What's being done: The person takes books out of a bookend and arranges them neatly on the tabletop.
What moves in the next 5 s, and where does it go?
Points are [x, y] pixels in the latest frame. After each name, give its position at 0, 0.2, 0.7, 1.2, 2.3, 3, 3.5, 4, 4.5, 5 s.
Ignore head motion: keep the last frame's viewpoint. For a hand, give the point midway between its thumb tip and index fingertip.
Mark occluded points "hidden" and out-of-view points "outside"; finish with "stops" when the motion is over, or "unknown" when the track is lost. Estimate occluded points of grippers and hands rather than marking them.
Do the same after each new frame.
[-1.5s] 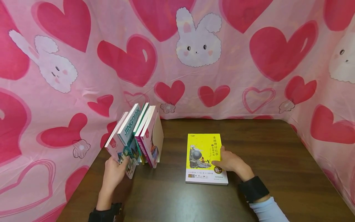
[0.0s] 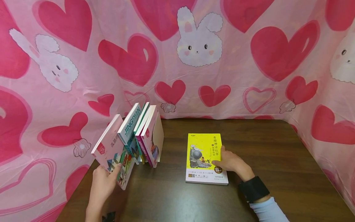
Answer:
pink book with crab illustration: [114, 153] [114, 154] [110, 157] [107, 160] [104, 168] [111, 169] [120, 167] [122, 168] [133, 166] [142, 165]
left hand: [115, 161] [114, 162] [111, 166] [106, 170] [101, 176] [108, 177] [117, 171] [119, 174] [128, 172] [138, 170]

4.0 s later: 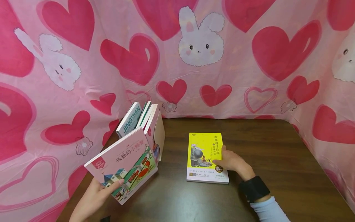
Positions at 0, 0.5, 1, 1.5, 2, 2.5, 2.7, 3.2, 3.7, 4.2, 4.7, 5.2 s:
pink book with crab illustration: [124, 166] [134, 165] [144, 163] [149, 161] [154, 158] [159, 158] [160, 158] [165, 157] [170, 153] [176, 149] [180, 148] [186, 147]
left hand: [121, 172] [130, 170] [140, 169] [144, 165] [150, 162] [154, 161] [155, 162] [159, 160] [160, 156] [159, 156] [161, 152] [167, 149]
right hand: [219, 157] [218, 156] [218, 157] [215, 149] [193, 151] [180, 155] [179, 155] [183, 156] [188, 154] [193, 151] [196, 149] [201, 146]

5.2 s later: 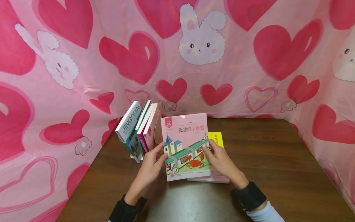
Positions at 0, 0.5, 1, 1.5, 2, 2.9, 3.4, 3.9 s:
pink book with crab illustration: [186, 147] [192, 146] [198, 146] [202, 147] [205, 149] [208, 153] stops
left hand: [167, 149] [174, 146] [180, 144] [183, 144] [187, 144] [190, 150] [191, 153] [191, 153]
right hand: [202, 146] [205, 147] [211, 147] [215, 148] [218, 149] [219, 153] stops

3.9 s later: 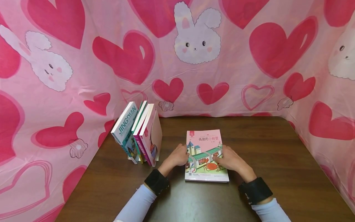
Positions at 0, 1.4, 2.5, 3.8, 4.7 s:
left hand: [189, 152] [190, 153] [188, 157] [140, 150] [119, 144]

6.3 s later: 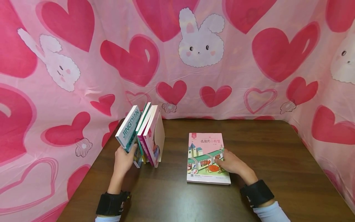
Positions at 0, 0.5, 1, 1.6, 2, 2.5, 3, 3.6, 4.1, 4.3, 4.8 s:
teal and white JINGDIAN book: [130, 134] [130, 135] [129, 137] [127, 139] [126, 141] [125, 143] [122, 147] [120, 151] [118, 156] [117, 159] [117, 164]
left hand: [131, 142] [131, 140] [130, 142] [128, 145] [126, 146] [124, 148] [121, 152] [119, 156] [116, 162] [114, 165] [115, 168]

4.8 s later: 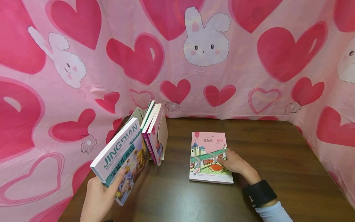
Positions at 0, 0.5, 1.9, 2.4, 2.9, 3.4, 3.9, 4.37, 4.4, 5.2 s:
teal and white JINGDIAN book: [121, 160] [123, 162] [145, 155] [152, 153] [159, 150] [164, 149] [166, 149] [171, 149] [171, 149] [180, 148]
left hand: [120, 165] [122, 167] [144, 160] [151, 157] [156, 155] [159, 152] [162, 149] [166, 149] [166, 149] [174, 148]
right hand: [222, 157] [222, 157] [222, 157] [221, 157] [223, 155] [221, 146] [206, 142] [195, 143] [195, 144] [196, 148]

